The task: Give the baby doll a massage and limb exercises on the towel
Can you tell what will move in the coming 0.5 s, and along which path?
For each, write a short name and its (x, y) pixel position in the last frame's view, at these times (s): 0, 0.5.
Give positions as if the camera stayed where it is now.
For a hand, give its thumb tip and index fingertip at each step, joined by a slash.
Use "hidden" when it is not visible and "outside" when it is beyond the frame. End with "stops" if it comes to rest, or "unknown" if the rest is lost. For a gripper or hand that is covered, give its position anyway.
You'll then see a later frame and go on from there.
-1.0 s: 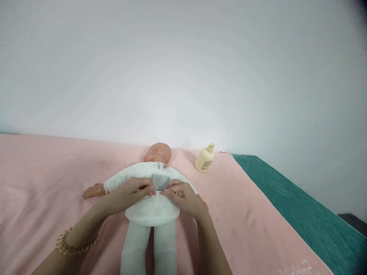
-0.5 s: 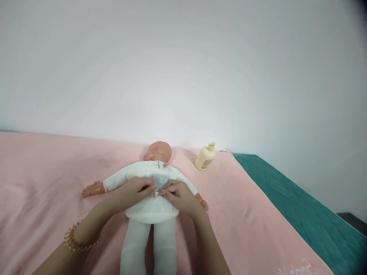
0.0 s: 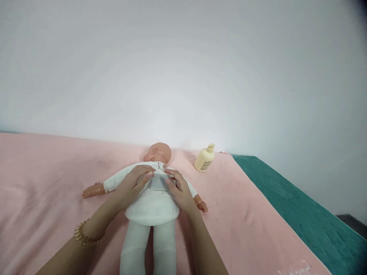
right hand: (166, 179)/(163, 171) (160, 183)/(158, 176)

